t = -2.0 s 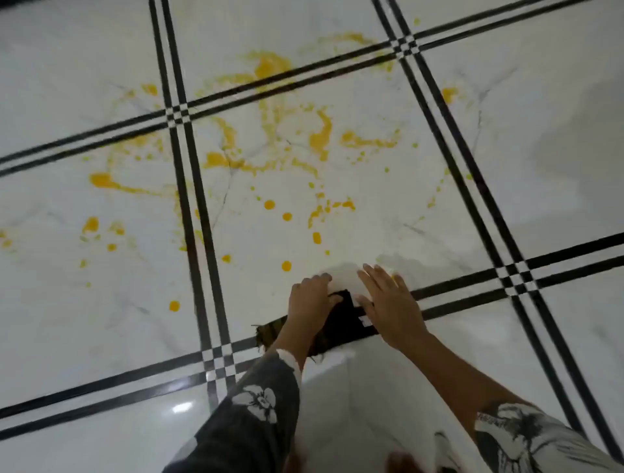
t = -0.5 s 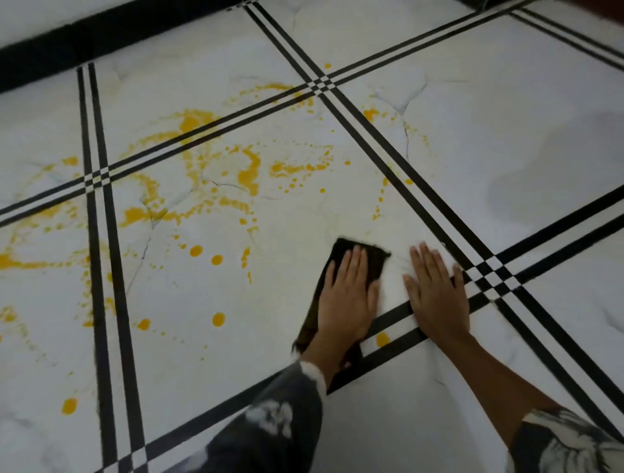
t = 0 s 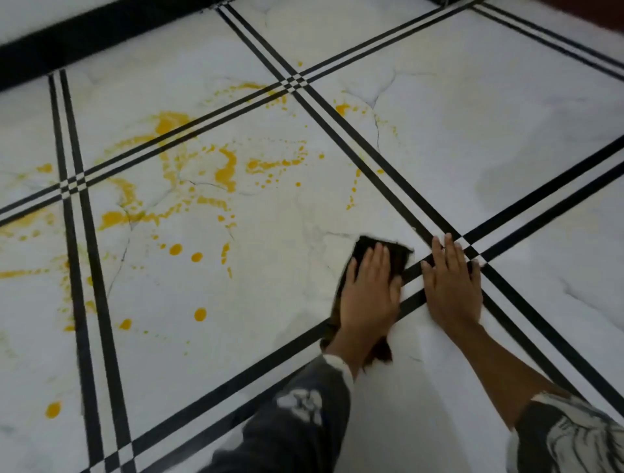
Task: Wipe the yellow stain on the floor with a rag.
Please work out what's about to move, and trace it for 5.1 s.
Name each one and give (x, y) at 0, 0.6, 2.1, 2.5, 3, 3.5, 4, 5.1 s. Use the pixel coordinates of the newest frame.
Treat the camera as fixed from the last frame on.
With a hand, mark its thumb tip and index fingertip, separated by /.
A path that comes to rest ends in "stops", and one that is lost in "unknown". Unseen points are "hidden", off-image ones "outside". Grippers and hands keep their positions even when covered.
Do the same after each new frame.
dark checked rag: (369, 300) (310, 257) (197, 272) (187, 269) (203, 268) (210, 259) (243, 240) (285, 208)
left hand: (398, 277)/(382, 255) (327, 231)/(307, 213) (204, 242)/(192, 234) (193, 241)/(185, 230) (207, 238)/(201, 220) (220, 236)/(212, 226) (249, 218)/(227, 219) (296, 183)/(272, 174)
right hand: (426, 262)/(440, 239) (418, 255)/(432, 235) (263, 220)/(276, 212) (264, 239)/(273, 224) (269, 238)/(274, 216) (267, 216)/(268, 195) (268, 191)/(281, 178) (329, 192)/(333, 183)

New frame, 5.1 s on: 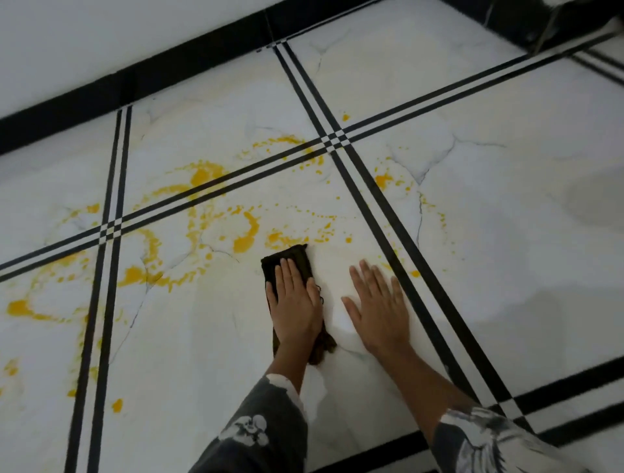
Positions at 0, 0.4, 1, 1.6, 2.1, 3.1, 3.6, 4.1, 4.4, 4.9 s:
dark checked rag: (295, 304) (391, 315) (432, 249) (379, 231) (391, 229) (396, 169) (392, 157) (392, 150) (343, 152) (347, 140)
left hand: (310, 280)/(288, 258) (417, 296)/(396, 273) (461, 232)/(444, 208) (397, 214)/(371, 199) (414, 209)/(391, 192) (418, 148)/(404, 134) (412, 135)/(400, 120) (410, 134)/(401, 118) (358, 137)/(343, 124) (364, 123)/(354, 108)
right hand: (348, 293)/(357, 274) (466, 284)/(482, 263) (513, 251)/(533, 231) (485, 226)/(493, 213) (467, 206)/(478, 191) (428, 158)/(440, 149) (428, 159)/(441, 144) (428, 157)/(441, 141) (428, 156)/(441, 143) (383, 130)/(390, 111)

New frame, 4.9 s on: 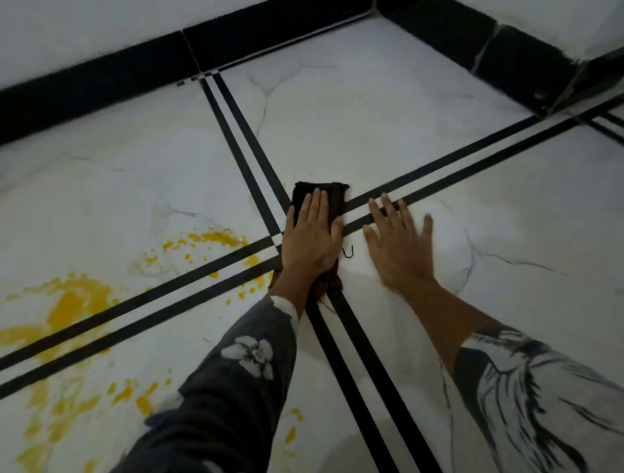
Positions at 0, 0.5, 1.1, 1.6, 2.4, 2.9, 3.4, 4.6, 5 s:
dark checked rag: (314, 240) (332, 208) (259, 244) (279, 342) (273, 472) outside outside outside outside
left hand: (337, 215)/(321, 188) (356, 187)/(342, 164) (274, 220)/(252, 200) (311, 318)/(294, 275) (310, 470)/(307, 400) outside/(292, 405) outside outside outside
right hand: (367, 227)/(375, 197) (369, 226)/(375, 199) (368, 226)/(375, 196) (373, 291)/(382, 257) (373, 434)/(394, 379) (377, 457)/(394, 404) outside/(308, 421) outside/(119, 443) outside/(89, 443)

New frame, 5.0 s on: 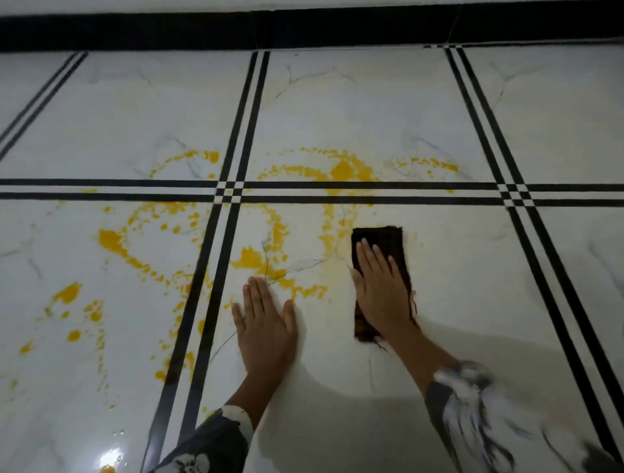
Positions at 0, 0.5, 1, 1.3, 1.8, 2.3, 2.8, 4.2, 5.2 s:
dark checked rag: (381, 284) (347, 312) (349, 265) (376, 271) (389, 217) (396, 200) (451, 230) (440, 150) (468, 154)
left hand: (287, 302)/(255, 278) (288, 300)/(255, 277) (288, 300)/(257, 278) (328, 251)/(308, 224) (331, 223)/(314, 203) (333, 223)/(314, 203) (405, 192)/(390, 171) (401, 196)/(379, 174) (404, 192)/(381, 170)
right hand: (356, 265)/(362, 248) (315, 305)/(314, 280) (328, 251)/(326, 239) (353, 260)/(351, 242) (367, 206)/(365, 196) (374, 189)/(375, 180) (430, 217)/(431, 208) (414, 145)/(417, 130) (450, 146)/(455, 130)

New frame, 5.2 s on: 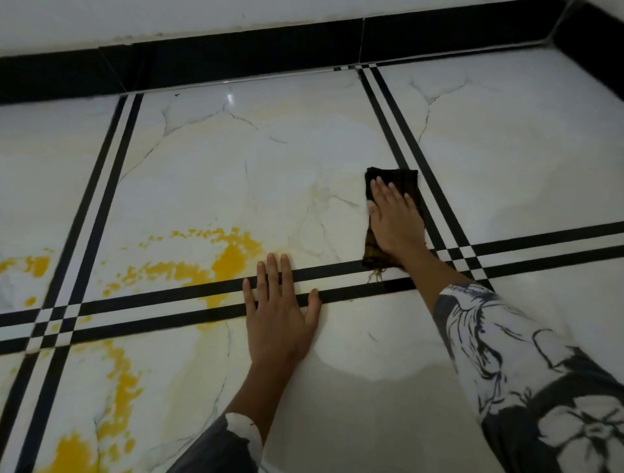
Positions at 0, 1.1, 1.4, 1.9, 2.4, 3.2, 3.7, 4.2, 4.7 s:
dark checked rag: (392, 218) (329, 377) (303, 281) (260, 247) (254, 282) (247, 302) (240, 276) (217, 284) (219, 305)
left hand: (313, 290)/(281, 254) (184, 319)/(142, 303) (184, 322)/(145, 304) (188, 319)/(151, 307) (186, 319)/(152, 307) (266, 271)/(245, 251) (258, 246)/(236, 224) (234, 255)/(212, 235) (238, 275)/(215, 254)
right hand: (371, 202)/(375, 179) (293, 349)/(308, 321) (265, 266)/(279, 232) (222, 246)/(227, 219) (212, 274)/(226, 252) (299, 258)/(306, 229) stops

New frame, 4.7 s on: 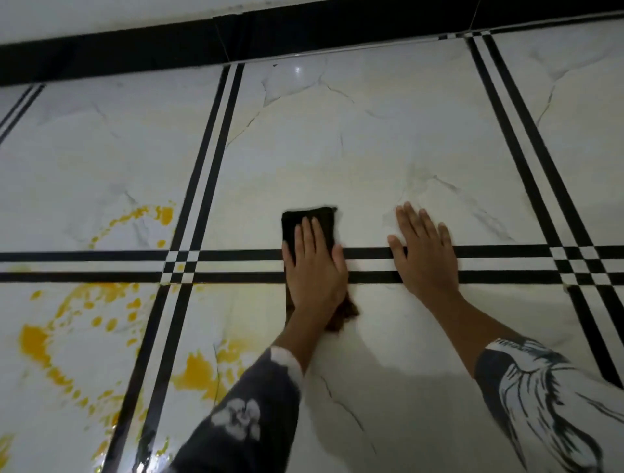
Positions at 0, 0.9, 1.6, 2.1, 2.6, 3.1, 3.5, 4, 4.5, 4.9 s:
dark checked rag: (314, 269) (298, 420) (216, 384) (208, 381) (198, 323) (202, 310) (221, 302) (245, 378) (214, 450) outside
left hand: (335, 244)/(312, 222) (321, 392)/(305, 356) (235, 359)/(219, 317) (225, 354)/(205, 319) (209, 295)/(187, 274) (213, 284)/(188, 267) (234, 278)/(213, 256) (264, 359)/(251, 313) (237, 425)/(218, 373) outside/(219, 435)
right hand: (392, 235)/(403, 204) (385, 310)/(397, 277) (351, 364)/(372, 326) (349, 364)/(371, 326) (336, 302)/(345, 263) (338, 300)/(347, 268) (337, 301)/(347, 266) (365, 381)/(377, 331) (336, 430)/(355, 387) (303, 462)/(326, 411)

